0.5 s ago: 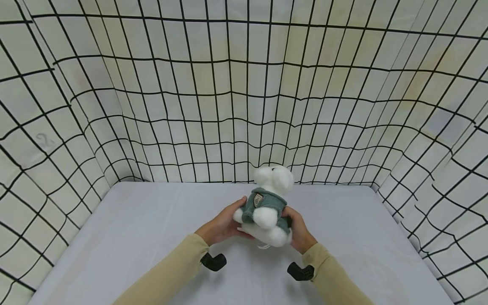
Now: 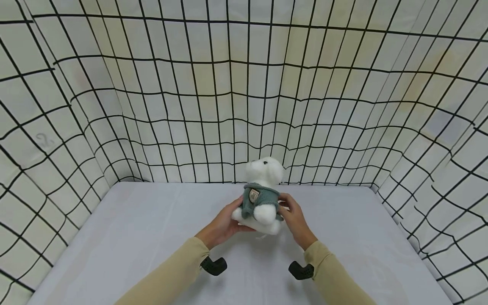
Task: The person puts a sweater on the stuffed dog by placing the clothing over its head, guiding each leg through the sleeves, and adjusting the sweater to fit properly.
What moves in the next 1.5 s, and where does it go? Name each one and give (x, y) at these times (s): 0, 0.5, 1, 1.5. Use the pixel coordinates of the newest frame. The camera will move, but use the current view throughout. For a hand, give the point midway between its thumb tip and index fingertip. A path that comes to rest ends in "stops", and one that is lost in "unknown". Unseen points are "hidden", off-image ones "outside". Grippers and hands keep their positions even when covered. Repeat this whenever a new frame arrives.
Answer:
right hand: (265, 199) (260, 198) (255, 208) (252, 208)

